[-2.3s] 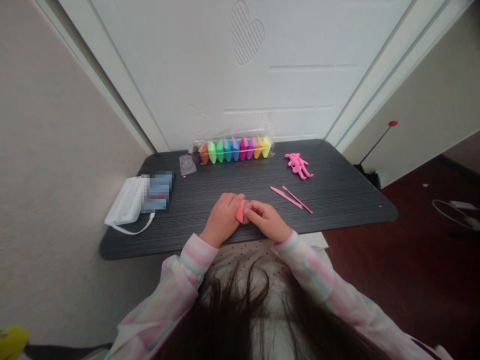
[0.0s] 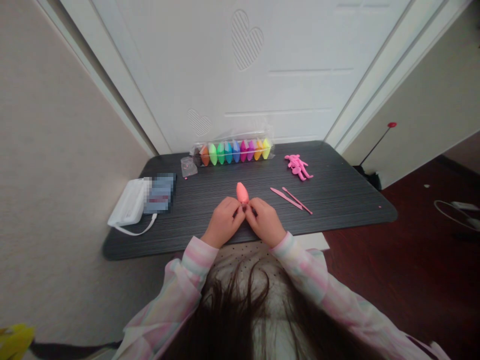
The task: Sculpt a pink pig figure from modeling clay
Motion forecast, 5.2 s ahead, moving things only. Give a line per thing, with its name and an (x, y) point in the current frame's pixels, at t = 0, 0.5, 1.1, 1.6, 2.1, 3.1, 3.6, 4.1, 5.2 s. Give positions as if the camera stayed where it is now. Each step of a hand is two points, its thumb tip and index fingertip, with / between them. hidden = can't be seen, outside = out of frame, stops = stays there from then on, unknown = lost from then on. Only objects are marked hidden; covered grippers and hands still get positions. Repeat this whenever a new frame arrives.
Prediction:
coral pink clay in clear packet: (242, 194) (241, 195) (243, 195) (242, 197) (243, 196) (245, 214) (245, 215) (246, 215) (251, 205)
left hand: (241, 208)/(243, 215) (242, 209)/(242, 214) (240, 207)/(239, 215) (238, 207)/(238, 207) (238, 205)/(240, 196) (240, 209)/(242, 210) (237, 210)/(243, 205) (235, 209)/(242, 209) (240, 213)/(239, 206)
right hand: (247, 208)/(247, 215) (245, 209)/(243, 214) (249, 206)/(249, 213) (247, 207)/(248, 214) (246, 208)/(246, 213) (248, 222)/(241, 208) (247, 225)/(241, 211) (249, 226)/(241, 212) (250, 216)/(248, 206)

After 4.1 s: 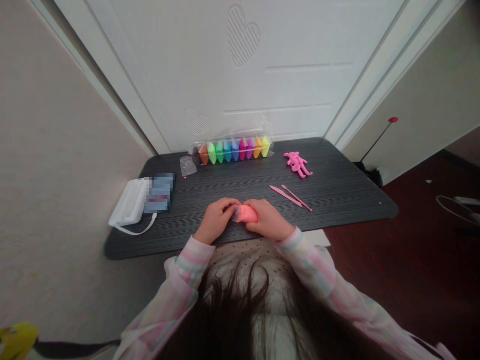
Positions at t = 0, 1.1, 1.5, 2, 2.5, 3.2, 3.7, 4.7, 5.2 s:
coral pink clay in clear packet: (246, 213) (250, 203) (250, 205) (249, 205) (247, 204) (242, 203) (244, 203) (243, 204) (247, 200)
left hand: (235, 207)/(241, 207) (239, 211)/(238, 205) (241, 213)/(241, 209) (240, 212)/(241, 210) (236, 207)/(236, 208) (229, 200)/(229, 204) (232, 201)/(232, 205) (233, 201)/(231, 207) (230, 205)/(229, 191)
right hand: (249, 224)/(241, 210) (249, 214)/(247, 204) (249, 216)/(246, 204) (248, 216)/(246, 205) (244, 214)/(247, 208) (251, 205)/(248, 196) (253, 200)/(253, 208) (253, 194)/(253, 204) (260, 189)/(257, 201)

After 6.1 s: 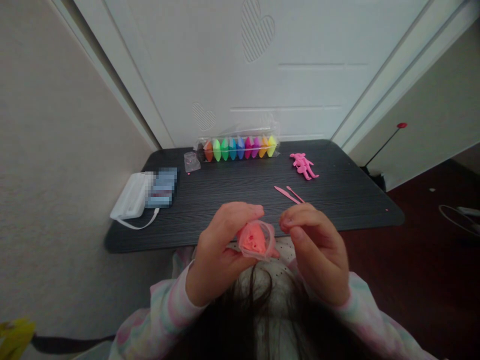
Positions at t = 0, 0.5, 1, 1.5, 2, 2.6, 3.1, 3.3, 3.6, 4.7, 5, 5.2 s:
coral pink clay in clear packet: (255, 239) (257, 228) (256, 230) (249, 225) (248, 236) (255, 272) (253, 255) (254, 253) (254, 249) (248, 224) stops
left hand: (270, 250)/(265, 215) (258, 233)/(262, 211) (259, 237)/(263, 215) (241, 226)/(235, 199) (245, 242)/(242, 241) (259, 282)/(251, 285) (253, 256)/(242, 265) (254, 252)/(239, 265) (257, 251)/(237, 260) (240, 226)/(233, 235) (242, 229)/(234, 237) (242, 227)/(243, 222)
right hand: (293, 232)/(287, 231) (269, 229)/(261, 226) (262, 235)/(251, 228) (263, 232)/(255, 226) (263, 246)/(254, 231) (273, 279)/(266, 277) (267, 261)/(257, 260) (266, 258)/(257, 261) (264, 256)/(258, 255) (271, 220)/(270, 216) (266, 223)/(263, 218) (261, 225)/(258, 221)

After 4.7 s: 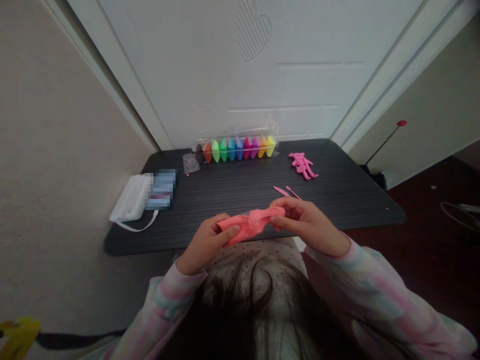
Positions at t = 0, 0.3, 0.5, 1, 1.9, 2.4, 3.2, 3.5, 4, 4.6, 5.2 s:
coral pink clay in clear packet: (247, 225) (247, 228) (246, 225) (247, 230) (247, 229) (247, 230) (241, 216) (240, 218) (243, 221) (248, 232) (248, 233)
left hand: (239, 227)/(232, 236) (241, 230)/(234, 239) (241, 229)/(243, 223) (242, 226)/(242, 231) (236, 219)/(236, 218) (240, 228)/(241, 229) (242, 221)/(242, 222) (241, 223)/(240, 223) (237, 221)/(241, 223) (244, 232)/(248, 231) (243, 231)/(249, 231)
right hand: (270, 222)/(269, 217) (265, 225)/(263, 219) (261, 226)/(257, 222) (251, 233)/(249, 228) (256, 234)/(258, 234) (253, 235)/(248, 225) (247, 224)/(237, 217) (246, 226)/(236, 219) (245, 226)/(239, 221) (258, 226)/(256, 236) (253, 232)/(249, 232)

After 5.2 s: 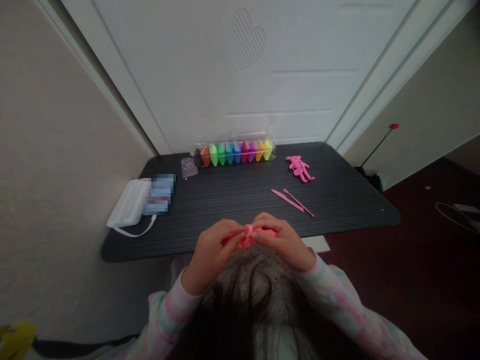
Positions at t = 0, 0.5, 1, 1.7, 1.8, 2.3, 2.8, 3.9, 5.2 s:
coral pink clay in clear packet: (246, 236) (248, 236) (239, 238) (240, 228) (241, 230) (242, 242) (245, 252) (243, 250) (207, 226)
left hand: (241, 234)/(247, 234) (243, 239)/(248, 240) (233, 230)/(236, 233) (239, 236)/(237, 235) (238, 238)/(239, 235) (250, 253)/(249, 262) (250, 264)/(246, 271) (238, 260)/(242, 272) (203, 219)/(201, 220)
right hand: (251, 235)/(247, 235) (248, 233)/(249, 236) (249, 240)/(243, 244) (251, 238)/(243, 228) (252, 240)/(244, 233) (255, 256)/(250, 253) (255, 269)/(252, 264) (264, 261)/(261, 256) (314, 212)/(303, 223)

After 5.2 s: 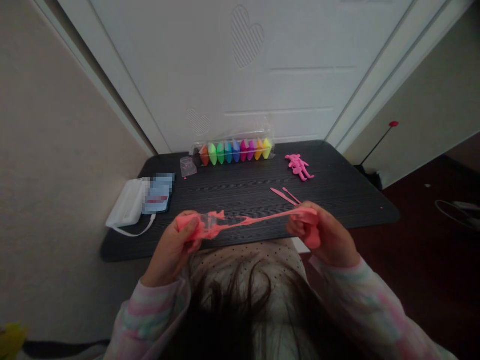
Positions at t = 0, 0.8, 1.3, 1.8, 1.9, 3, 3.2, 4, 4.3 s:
coral pink clay in clear packet: (205, 225) (229, 222) (237, 231) (236, 230) (235, 231) (236, 222) (232, 225) (238, 229) (234, 226)
left hand: (202, 218)/(200, 220) (228, 216)/(225, 216) (235, 224)/(236, 224) (231, 219)/(232, 221) (232, 221)/(232, 221) (222, 219)/(227, 207) (241, 231)/(243, 220) (243, 231)/(244, 223) (241, 229)/(242, 218)
right hand: (314, 211)/(302, 221) (245, 221)/(241, 215) (246, 223)/(240, 217) (252, 230)/(247, 232) (255, 229)/(249, 231) (253, 226)/(250, 224) (251, 232)/(242, 223) (249, 240)/(244, 234) (248, 236)/(243, 229)

